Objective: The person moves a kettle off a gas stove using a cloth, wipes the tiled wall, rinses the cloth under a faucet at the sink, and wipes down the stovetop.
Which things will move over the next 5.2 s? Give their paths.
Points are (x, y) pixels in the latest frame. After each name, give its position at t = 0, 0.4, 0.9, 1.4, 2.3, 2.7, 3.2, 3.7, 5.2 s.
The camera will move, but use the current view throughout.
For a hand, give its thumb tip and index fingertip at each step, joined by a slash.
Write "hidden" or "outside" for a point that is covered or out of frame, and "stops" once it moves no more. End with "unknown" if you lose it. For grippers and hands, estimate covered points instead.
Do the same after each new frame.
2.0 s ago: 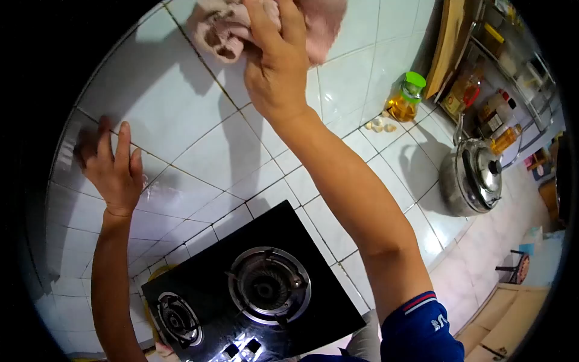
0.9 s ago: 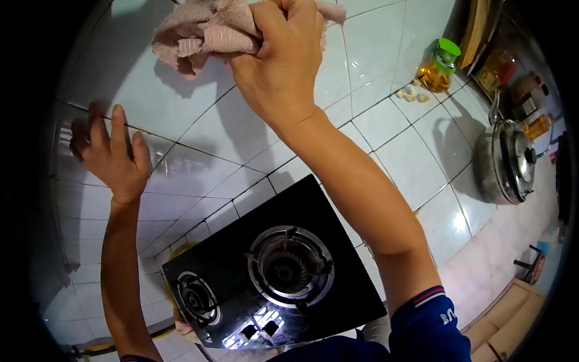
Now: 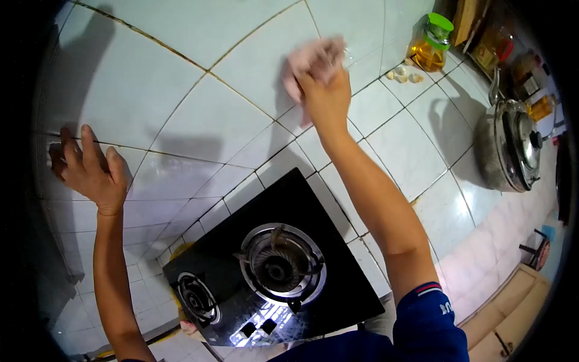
pink cleaning cloth: (314, 65) (300, 36) (333, 86) (264, 108) (272, 121) (275, 120) (330, 108) (327, 76) (390, 280)
left hand: (105, 147)/(87, 124) (108, 145)/(88, 121) (108, 144)/(88, 120) (109, 145)/(90, 119) (109, 144)/(88, 121) (114, 143)/(92, 119) (113, 143)/(89, 119) (100, 141)/(81, 125) (106, 222)/(90, 211)
right hand: (304, 77)/(310, 70) (290, 55)/(308, 35) (318, 88)/(327, 85) (252, 102)/(265, 109) (265, 122)/(267, 113) (271, 113)/(273, 110) (314, 100)/(316, 100) (325, 85)/(343, 74) (401, 290)/(398, 277)

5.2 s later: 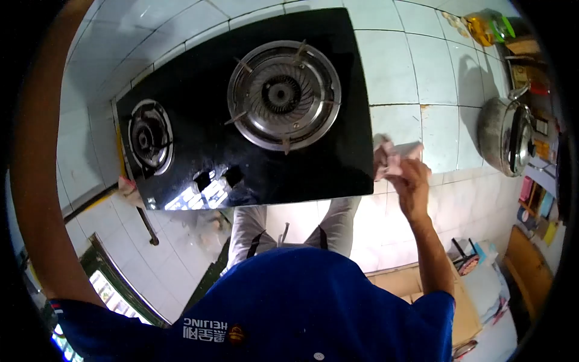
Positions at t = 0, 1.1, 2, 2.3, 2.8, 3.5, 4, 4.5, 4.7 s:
pink cleaning cloth: (393, 159) (283, 195) (195, 206) (185, 248) (168, 301) (223, 357) outside outside outside
right hand: (399, 177)/(403, 159) (297, 208)/(285, 187) (207, 214)/(199, 204) (182, 242)/(187, 237) (164, 308)/(168, 292) (213, 357)/(219, 356) outside outside outside

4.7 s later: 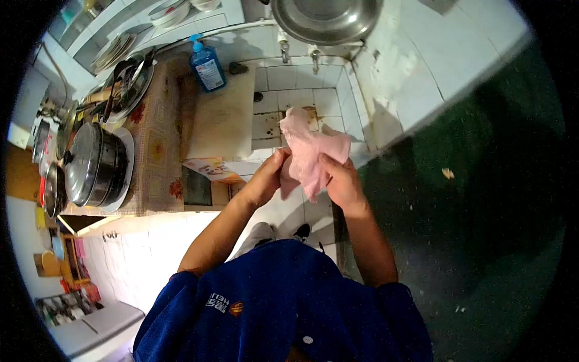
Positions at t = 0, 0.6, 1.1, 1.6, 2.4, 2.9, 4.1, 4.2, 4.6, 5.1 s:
pink cleaning cloth: (309, 156) (288, 104) (313, 89) (317, 88) (296, 102) (292, 96) (392, 240) (381, 301) outside outside
left hand: (278, 147)/(301, 154) (289, 99)/(291, 99) (311, 83)/(312, 84) (314, 82)/(317, 82) (296, 90)/(298, 96) (286, 81)/(282, 80) (385, 235)/(396, 219) (374, 301)/(396, 279) outside outside
right hand: (325, 153)/(314, 145) (316, 78)/(321, 84) (316, 63)/(320, 62) (325, 63)/(324, 61) (308, 89)/(303, 93) (301, 87)/(295, 88) (390, 247)/(391, 230) (381, 308)/(389, 290) outside outside

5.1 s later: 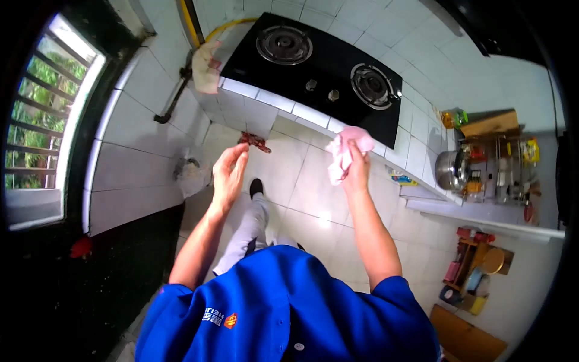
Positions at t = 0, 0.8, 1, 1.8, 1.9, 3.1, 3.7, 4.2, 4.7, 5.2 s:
pink cleaning cloth: (348, 151) (305, 99) (313, 102) (295, 73) (301, 68) (329, 74) (332, 78) (351, 81) (349, 113) (255, 78)
left hand: (246, 156)/(245, 148) (285, 109)/(283, 104) (294, 112)/(293, 106) (262, 114)/(264, 107) (261, 113)/(263, 107) (298, 101)/(295, 98) (298, 100)/(296, 97) (298, 105)/(298, 101) (291, 117)/(292, 114) (258, 102)/(257, 94)
right hand: (350, 141)/(347, 137) (302, 102)/(302, 94) (306, 104)/(306, 97) (295, 77)/(283, 76) (303, 73)/(291, 74) (336, 74)/(324, 75) (335, 81)/(325, 83) (351, 93)/(340, 87) (349, 123)/(343, 109) (249, 75)/(250, 71)

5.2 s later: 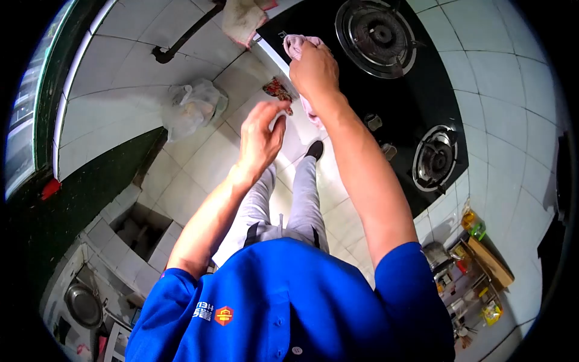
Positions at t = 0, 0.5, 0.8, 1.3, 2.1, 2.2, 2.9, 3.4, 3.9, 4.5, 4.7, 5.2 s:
pink cleaning cloth: (305, 65) (296, 56) (339, 90) (316, 49) (300, 31) (311, 12) outside outside outside outside outside (282, 42)
left hand: (283, 118)/(288, 104) (317, 66)/(314, 37) (340, 94)/(353, 75) (325, 60)/(334, 43) (307, 45)/(320, 27) (316, 27)/(331, 14) outside outside outside outside outside (270, 47)/(294, 38)
right hand: (299, 57)/(306, 49) (339, 131)/(338, 118) (349, 170)/(345, 159) (379, 164)/(375, 152) (333, 123)/(330, 112) (327, 117)/(323, 106) (333, 118)/(330, 109) (345, 111)/(342, 103) (346, 110)/(343, 101) (355, 102)/(350, 93) (349, 111)/(344, 101) (339, 124)/(331, 112)

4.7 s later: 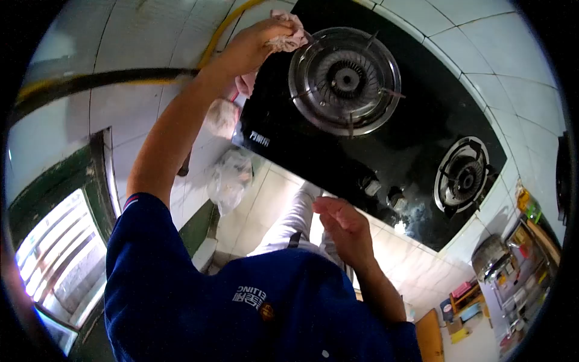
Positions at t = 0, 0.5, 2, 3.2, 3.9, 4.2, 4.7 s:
pink cleaning cloth: (274, 41) (252, 152) (497, 128) (410, 48) (423, 57) (379, 25) (378, 26)
left hand: (280, 43)/(294, 29) (246, 159)/(259, 144) (365, 217)/(367, 202) (324, 202)/(323, 194) (316, 201)/(315, 194) (313, 205)/(312, 198) (311, 206)/(310, 199)
right hand: (322, 215)/(318, 203) (313, 233)/(308, 219) (491, 133)/(497, 113) (409, 62)/(399, 50) (424, 71)/(409, 58) (385, 37)/(368, 24) (388, 37)/(373, 27)

